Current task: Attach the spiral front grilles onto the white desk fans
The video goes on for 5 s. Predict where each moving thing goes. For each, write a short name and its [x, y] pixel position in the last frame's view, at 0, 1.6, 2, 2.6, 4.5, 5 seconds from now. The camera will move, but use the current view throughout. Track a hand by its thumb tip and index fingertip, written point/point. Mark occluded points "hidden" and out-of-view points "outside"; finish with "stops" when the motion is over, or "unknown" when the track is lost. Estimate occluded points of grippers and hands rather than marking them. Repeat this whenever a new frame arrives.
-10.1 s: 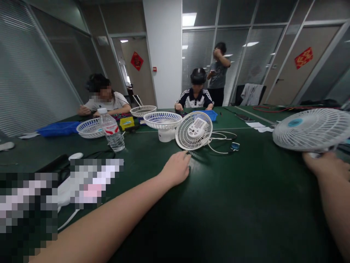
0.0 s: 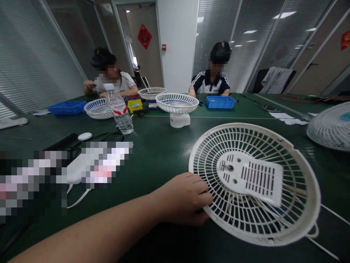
white spiral front grille with blue center: hidden hidden [261, 151] [249, 169] stops
white desk fan: [252, 179] [249, 168] [253, 208] [252, 185] stops
left hand: [208, 214]/[203, 205] [209, 199]/[209, 191] [213, 205]/[213, 198] [193, 160]/[194, 152] [198, 164]/[195, 155] [198, 164]/[195, 154]

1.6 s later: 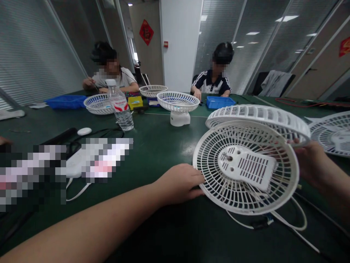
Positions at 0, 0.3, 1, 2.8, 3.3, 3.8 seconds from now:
white spiral front grille with blue center: hidden [257, 151] [246, 168] stops
white desk fan: [245, 167] [247, 205] [247, 184] [246, 184] [248, 185] [243, 180]
left hand: [207, 195]/[206, 188] [210, 201]/[210, 194] [193, 157]/[193, 151] [197, 161]/[194, 153] stops

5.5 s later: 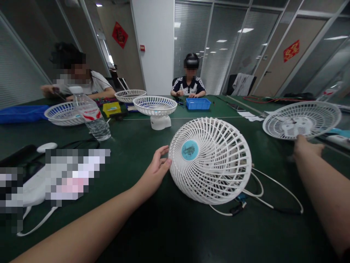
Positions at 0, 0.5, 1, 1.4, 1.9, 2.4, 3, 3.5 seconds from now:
white spiral front grille with blue center: [209, 159] [209, 161] [209, 160] [209, 160] [208, 159] [212, 188] [208, 183] [204, 161]
white desk fan: hidden [291, 121] [248, 115] [209, 111] stops
white desk fan: [212, 165] [212, 165] [212, 164] [212, 164] [212, 164] [212, 157] [212, 156] [208, 161]
left hand: [171, 157]/[168, 147] [172, 158]/[170, 147] [172, 158]/[170, 148] [172, 158]/[170, 148] [173, 159]/[170, 148] [173, 160]/[174, 153] [169, 157]/[174, 163] [167, 156]/[167, 151]

